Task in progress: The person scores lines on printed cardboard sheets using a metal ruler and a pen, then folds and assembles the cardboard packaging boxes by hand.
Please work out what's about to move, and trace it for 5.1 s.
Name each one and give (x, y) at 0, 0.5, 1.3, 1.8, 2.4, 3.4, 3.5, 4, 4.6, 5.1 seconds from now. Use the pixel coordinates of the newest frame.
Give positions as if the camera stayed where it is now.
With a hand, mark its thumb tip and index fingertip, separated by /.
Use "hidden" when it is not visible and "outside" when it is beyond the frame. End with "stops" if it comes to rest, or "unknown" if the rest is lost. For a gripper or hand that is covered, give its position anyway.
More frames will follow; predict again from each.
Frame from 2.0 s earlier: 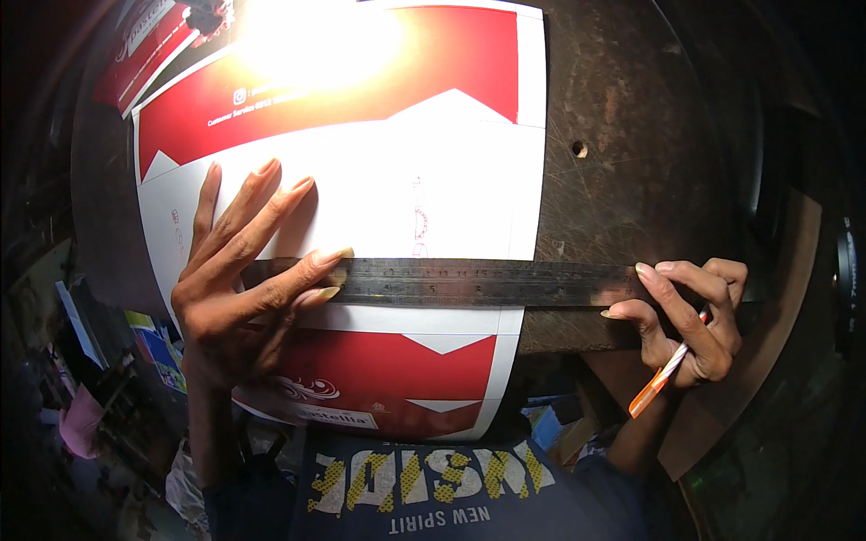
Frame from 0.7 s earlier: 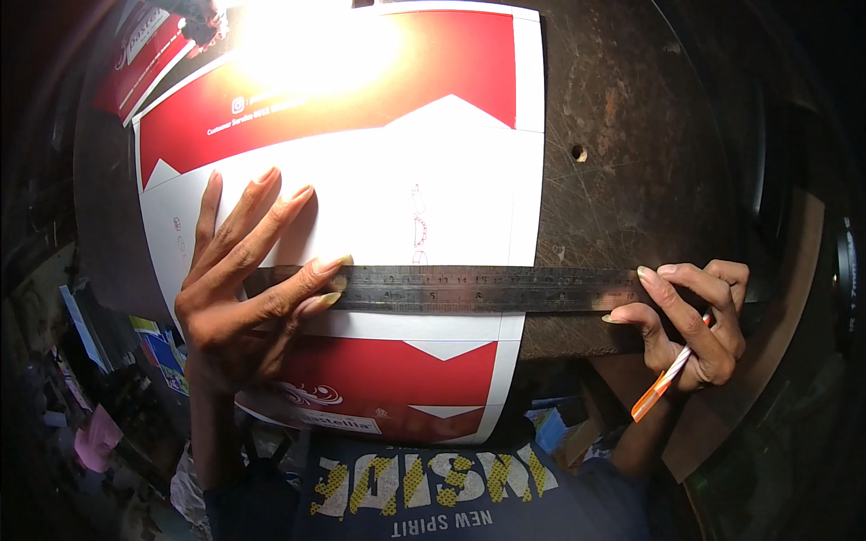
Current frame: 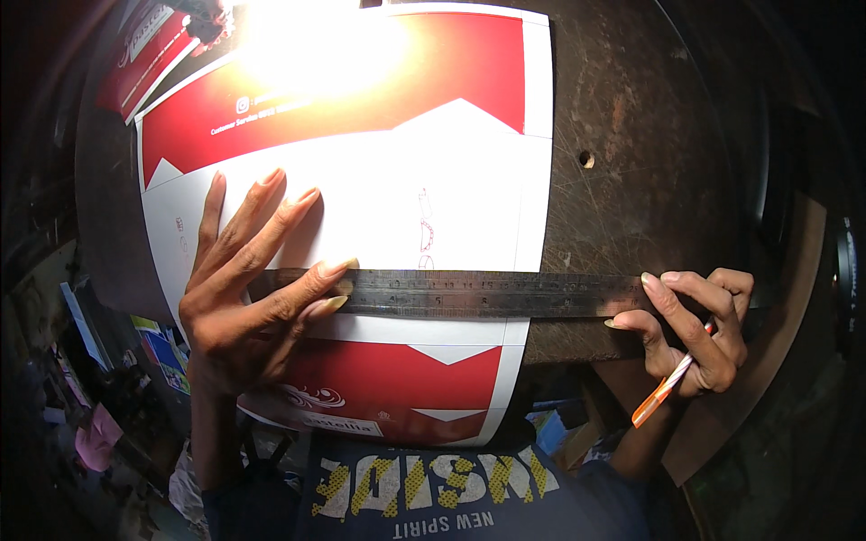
red and white printed cardboard sheet: (360, 229) (360, 229) (360, 229) (360, 229) (360, 229) (358, 102) (346, 65) (345, 111) stops
steel ruler: (501, 293) (500, 289) (487, 281) (480, 287) (477, 287) (546, 162) (566, 137) (561, 293) (532, 302) (527, 303)
orange and white pen: (670, 380) (783, 329) (577, 195) (573, 208) (596, 251) (739, 304) (746, 303) (725, 330) (683, 387) (683, 387)
left hand: (328, 300)/(338, 262) (334, 287)/(354, 260) (367, 295)/(384, 263) (361, 301)/(374, 271) (359, 300)/(377, 265) (235, 131)/(236, 73) (232, 100)/(233, 50) (367, 288)/(376, 227) (346, 302)/(368, 267) (347, 306)/(364, 268)
right hand: (617, 323)/(650, 285) (764, 323)/(752, 254) (457, 256)/(485, 202) (455, 253)/(487, 212) (446, 265)/(464, 244) (722, 262)/(729, 261) (734, 252)/(741, 262) (676, 271)/(716, 284) (630, 332)/(664, 287) (635, 330)/(663, 292)

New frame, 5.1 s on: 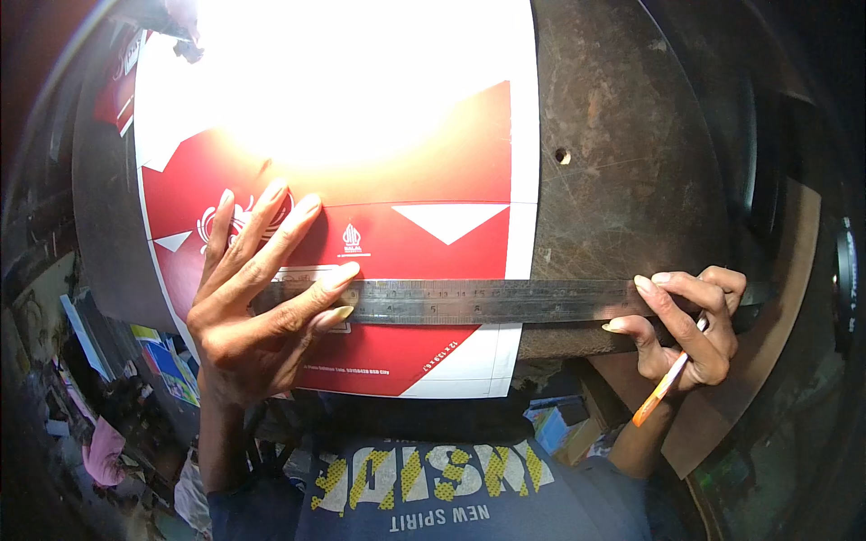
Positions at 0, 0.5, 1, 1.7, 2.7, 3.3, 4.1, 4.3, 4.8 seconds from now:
red and white printed cardboard sheet: (325, 133) (325, 133) (325, 133) (325, 133) (325, 133) (325, 133) (308, 167) (304, 200) (368, 259)
steel ruler: (501, 300) (502, 305) (504, 304) (447, 299) (420, 309) (440, 319) (617, 246) (668, 118) (707, 184)
orange and white pen: (667, 379) (672, 380) (673, 381) (574, 247) (565, 242) (581, 282) (704, 310) (691, 291) (777, 274)
left hand: (330, 310)/(343, 272) (332, 310)/(346, 274) (332, 310)/(347, 273) (359, 306)/(374, 270) (360, 315)/(375, 279) (366, 312)/(383, 283) (237, 218)/(195, 154) (277, 279)/(193, 228) (284, 287)/(196, 220)
right hand: (615, 323)/(642, 283) (616, 325)/(646, 286) (619, 326)/(650, 285) (458, 285)/(474, 259) (434, 276)/(449, 245) (441, 289)/(452, 281) (677, 286)/(704, 292) (687, 256)/(705, 267) (793, 249)/(802, 219)

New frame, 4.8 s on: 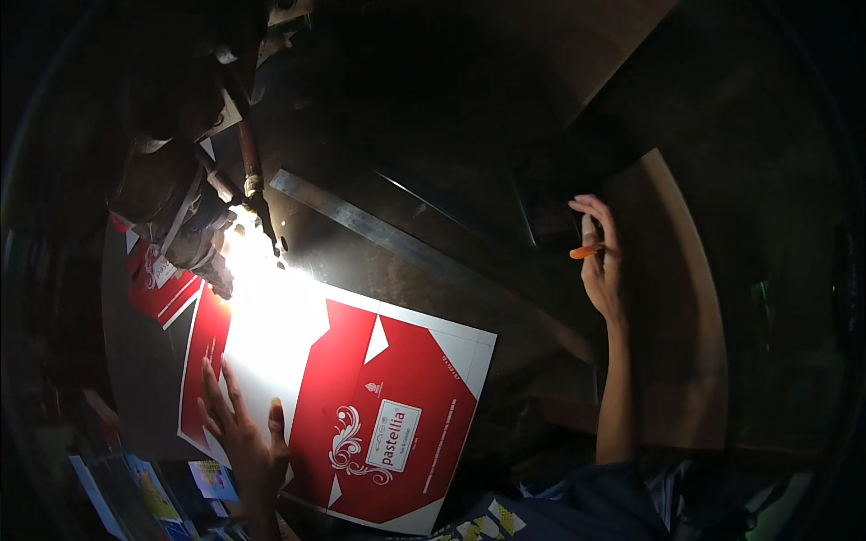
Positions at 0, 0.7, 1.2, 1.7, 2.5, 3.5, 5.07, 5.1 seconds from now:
orange and white pen: (589, 250) (559, 308) (561, 270) (605, 346) (495, 406) (491, 415) (501, 414) (501, 414)
black metal strip: (460, 227) (460, 227) (449, 198) (418, 291) (326, 380) (329, 394) stops
left hand: (276, 405)/(225, 370) (268, 398)/(221, 370) (291, 388)/(211, 357) (309, 405)/(219, 384) (309, 390)/(214, 368) (297, 397)/(213, 366) unknown
right hand: (586, 223)/(578, 198) (541, 287)/(557, 257) (553, 275)/(546, 247) (565, 339)/(569, 320) (455, 387)/(454, 357) (453, 405)/(452, 374) (468, 388)/(468, 371) (468, 388)/(469, 371)

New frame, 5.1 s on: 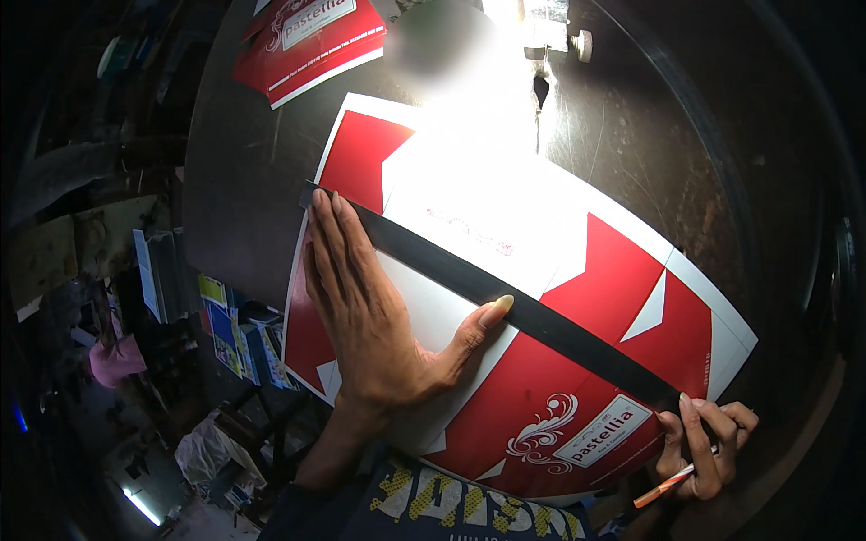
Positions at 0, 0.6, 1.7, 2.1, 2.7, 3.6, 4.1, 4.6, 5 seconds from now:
orange and white pen: (673, 480) (665, 486) (696, 490) (760, 488) (630, 247) (628, 269) (764, 390) (737, 401) (738, 390)
black metal strip: (511, 306) (522, 321) (559, 339) (542, 318) (525, 309) (491, 291) (526, 316) (521, 322) (515, 318)
right hand: (666, 417)/(684, 404) (641, 430)/(673, 404) (678, 434)/(707, 415) (742, 444)/(747, 414) (534, 277)/(548, 246) (522, 282)/(543, 253) (703, 388)/(743, 366) (666, 389)/(703, 379) (680, 389)/(724, 374)

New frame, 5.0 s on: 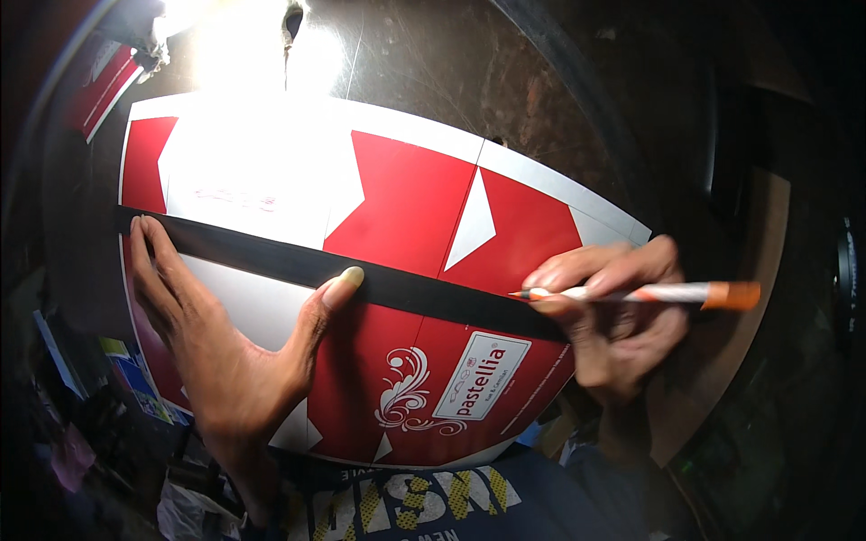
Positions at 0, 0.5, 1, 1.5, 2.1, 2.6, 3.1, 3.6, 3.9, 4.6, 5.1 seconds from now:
orange and white pen: (643, 293) (563, 390) (546, 394) (323, 138) (154, 116) (139, 129) (555, 250) (688, 351) (697, 357) (690, 362) (337, 115)
black metal strip: (338, 276) (344, 272) (324, 277) (347, 231) (350, 217) (350, 221) (352, 247) (364, 268) (346, 267) (353, 265) (367, 229)
left hand: (318, 282)/(150, 217) (315, 282)/(150, 215) (313, 292)/(135, 224) (379, 275)/(157, 219) (380, 276)/(180, 211) (367, 269)/(161, 215) (360, 276)/(143, 218) (306, 270)/(145, 216) (284, 268)/(146, 214) (298, 267)/(143, 213) (374, 269)/(151, 216)
right hand: (561, 308)/(617, 278) (549, 348)/(558, 311) (539, 343)/(542, 312) (243, 159)/(258, 172) (134, 167)/(137, 158) (130, 193)/(132, 180) (443, 271)/(432, 256) (618, 341)/(623, 332) (637, 345)/(639, 337) (622, 335)/(623, 337) (297, 206)/(261, 216)

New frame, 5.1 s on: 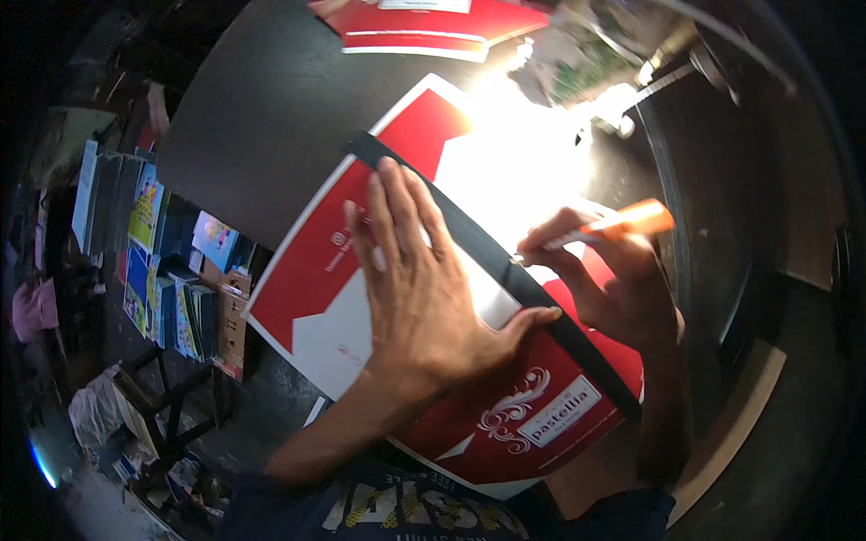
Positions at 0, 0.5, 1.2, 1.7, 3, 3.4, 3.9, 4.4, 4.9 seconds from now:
red and white printed cardboard sheet: (460, 298) (460, 298) (460, 298) (492, 242) (482, 253) stops
steel ruler: (663, 203) (663, 203) (663, 203) hidden hidden (564, 337) (559, 350) (550, 361) (554, 366)
orange and white pen: (602, 230) (403, 77) (620, 366) (688, 431) hidden (669, 446) (654, 446) (645, 447) (640, 447)
black metal strip: (521, 284) (491, 263) (502, 316) (680, 276) (698, 230) stops
die-cut red and white box blank: (426, 20) (426, 20) (426, 20) (426, 20) (341, 172) (451, 267) (450, 254) (473, 272) (443, 277)
left hand: (538, 310)/(409, 175) (546, 310)/(412, 179) (511, 366)/(418, 259) (521, 242)/(502, 169) (232, 181)/(231, 160) (301, 324)/(278, 289) (397, 332)/(391, 278) (372, 321)/(367, 266) (254, 329)/(239, 309)
right hand: (540, 253)/(530, 246) (382, 126)/(381, 116) (586, 387)/(622, 358) (673, 403)/(674, 405) (718, 413)/(712, 410) (655, 421)/(678, 421) (636, 418)/(655, 430) (613, 420)/(647, 412) (609, 420)/(652, 417)

